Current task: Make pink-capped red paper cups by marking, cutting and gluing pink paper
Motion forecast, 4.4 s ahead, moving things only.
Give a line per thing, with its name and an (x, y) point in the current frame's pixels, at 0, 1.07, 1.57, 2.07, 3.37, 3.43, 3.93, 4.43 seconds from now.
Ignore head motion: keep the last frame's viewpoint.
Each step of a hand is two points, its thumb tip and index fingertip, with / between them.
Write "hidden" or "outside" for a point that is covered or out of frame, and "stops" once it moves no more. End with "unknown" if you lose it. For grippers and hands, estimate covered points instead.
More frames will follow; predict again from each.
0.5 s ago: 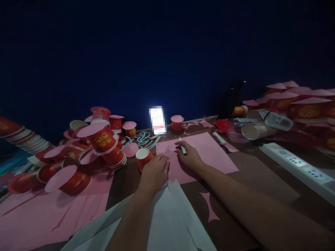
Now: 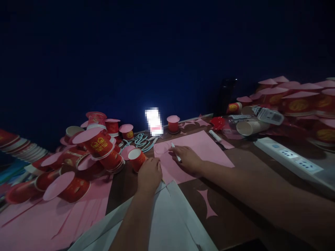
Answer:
pink paper sheet with drawn circle: (198, 151) (193, 163) hidden hidden (210, 168) (211, 168) (204, 148) (181, 125)
white marker pen: (176, 153) (210, 137) (217, 133) (214, 141) (215, 132) stops
black-handled scissors: hidden hidden hidden hidden (217, 131) (216, 130) (227, 126) (219, 126)
left hand: (159, 162)/(160, 163) (168, 148)/(166, 149) unknown
right hand: (174, 156)/(169, 151) (195, 145)/(190, 134) (202, 140)/(204, 128) (206, 139)/(208, 132) (219, 137)/(220, 134) (218, 135)/(219, 133) (224, 125)/(228, 122) (211, 129)/(212, 127)

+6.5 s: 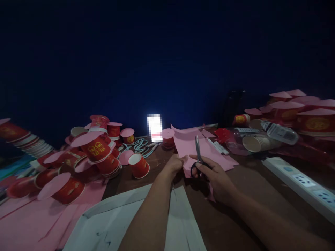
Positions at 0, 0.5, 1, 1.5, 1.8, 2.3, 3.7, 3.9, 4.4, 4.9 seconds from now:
pink paper sheet with drawn circle: (199, 150) (199, 152) (200, 155) (200, 156) (200, 156) hidden (172, 132) (173, 133) (175, 135) (176, 135)
black-handled scissors: (199, 159) (197, 163) (195, 163) (193, 165) (193, 165) (189, 171) (194, 166) (193, 165) (196, 159) (196, 158)
red paper cup with pink cap: (168, 138) (164, 143) (155, 155) stops
right hand: (196, 163)/(191, 156) (195, 169)/(188, 161) (192, 171)/(188, 166) (190, 174)/(186, 169) (190, 175)/(186, 171) (188, 183)/(183, 178) (192, 168)/(189, 164) (191, 168)/(188, 164) (193, 163)/(190, 160) (194, 162)/(192, 161)

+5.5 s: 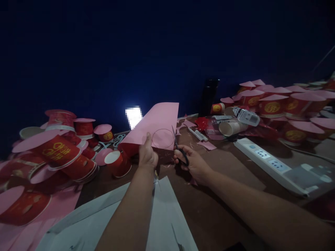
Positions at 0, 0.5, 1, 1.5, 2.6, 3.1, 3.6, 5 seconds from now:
left hand: (148, 132)/(153, 133) (148, 132)/(152, 131) (147, 131)/(151, 131) (148, 132)/(151, 131) (147, 130)/(148, 129) (147, 130)/(148, 130) stops

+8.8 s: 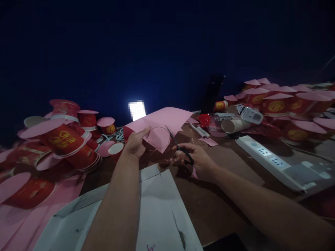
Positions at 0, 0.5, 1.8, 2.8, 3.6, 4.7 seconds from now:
pink paper sheet with drawn circle: (162, 123) (162, 124) (169, 115) (171, 122) (170, 123) hidden
black-handled scissors: (177, 144) (177, 145) (187, 137) (182, 141) stops
left hand: (151, 126)/(152, 127) (151, 127)/(151, 127) (164, 121)/(167, 123) (176, 134)/(175, 137) (177, 134)/(175, 138) unknown
right hand: (175, 152)/(174, 149) (175, 153)/(173, 149) (183, 140)/(182, 139) (178, 145)/(177, 145) (179, 144)/(178, 144) (181, 144)/(178, 142)

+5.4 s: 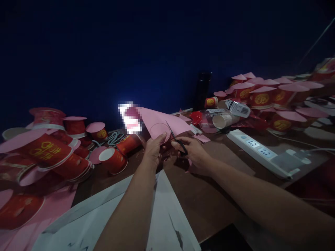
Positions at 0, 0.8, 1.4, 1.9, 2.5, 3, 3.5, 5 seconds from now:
right hand: (173, 144)/(171, 142) (173, 144)/(171, 142) (172, 145)/(171, 142) (172, 145)/(172, 143) (171, 145)/(171, 144) (171, 145)/(170, 144) (170, 147)/(169, 145) (170, 148)/(172, 149)

